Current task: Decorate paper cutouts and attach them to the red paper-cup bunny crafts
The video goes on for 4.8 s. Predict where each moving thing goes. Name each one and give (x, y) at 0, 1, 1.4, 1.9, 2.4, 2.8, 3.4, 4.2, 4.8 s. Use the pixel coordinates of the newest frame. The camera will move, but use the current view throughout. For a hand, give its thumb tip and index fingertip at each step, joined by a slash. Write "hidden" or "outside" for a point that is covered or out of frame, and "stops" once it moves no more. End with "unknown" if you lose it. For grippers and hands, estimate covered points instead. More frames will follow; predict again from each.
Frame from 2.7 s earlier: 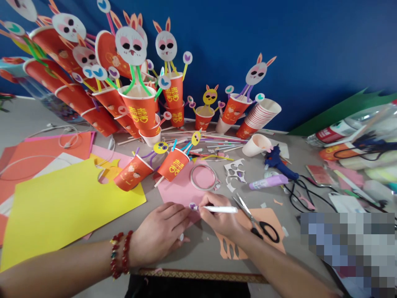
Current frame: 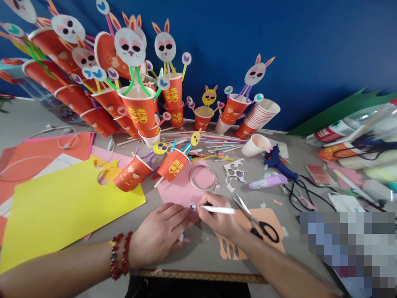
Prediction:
white marker with purple tip: (215, 209) (215, 209) (216, 210) (218, 208) (221, 208) (232, 197) (227, 205) (239, 204) (233, 202)
left hand: (186, 237)/(196, 219) (186, 236)/(196, 218) (187, 235)/(196, 218) (186, 236)/(196, 220) (186, 235)/(195, 220) (186, 234)/(193, 221) (188, 235)/(193, 224) (213, 248)/(213, 223) (215, 241)/(213, 216)
right hand: (201, 205)/(203, 211) (201, 206)/(203, 212) (202, 206)/(205, 213) (204, 205)/(206, 212) (204, 204)/(207, 212) (213, 190)/(214, 194) (211, 195)/(211, 197) (221, 204)/(222, 208) (217, 201)/(220, 207)

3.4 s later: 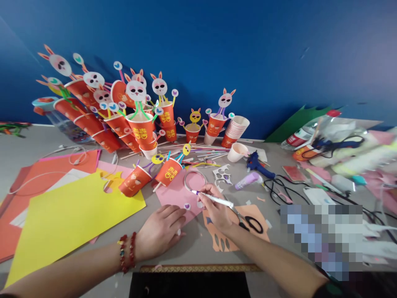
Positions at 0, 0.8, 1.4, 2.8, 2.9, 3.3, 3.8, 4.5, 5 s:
white marker with purple tip: (213, 199) (223, 198) (220, 199) (218, 200) (218, 200) (218, 200) (219, 199) (222, 198) (219, 200)
left hand: (184, 230)/(188, 220) (206, 240)/(205, 219) (207, 234)/(205, 214) (207, 235)/(205, 213) stops
right hand: (200, 192)/(201, 195) (209, 200)/(211, 203) (207, 199)/(209, 204) (206, 201)/(209, 205) (206, 201)/(209, 205) (207, 201)/(209, 205) (208, 199)/(209, 203) (209, 198)/(211, 202) (206, 200)/(209, 204)

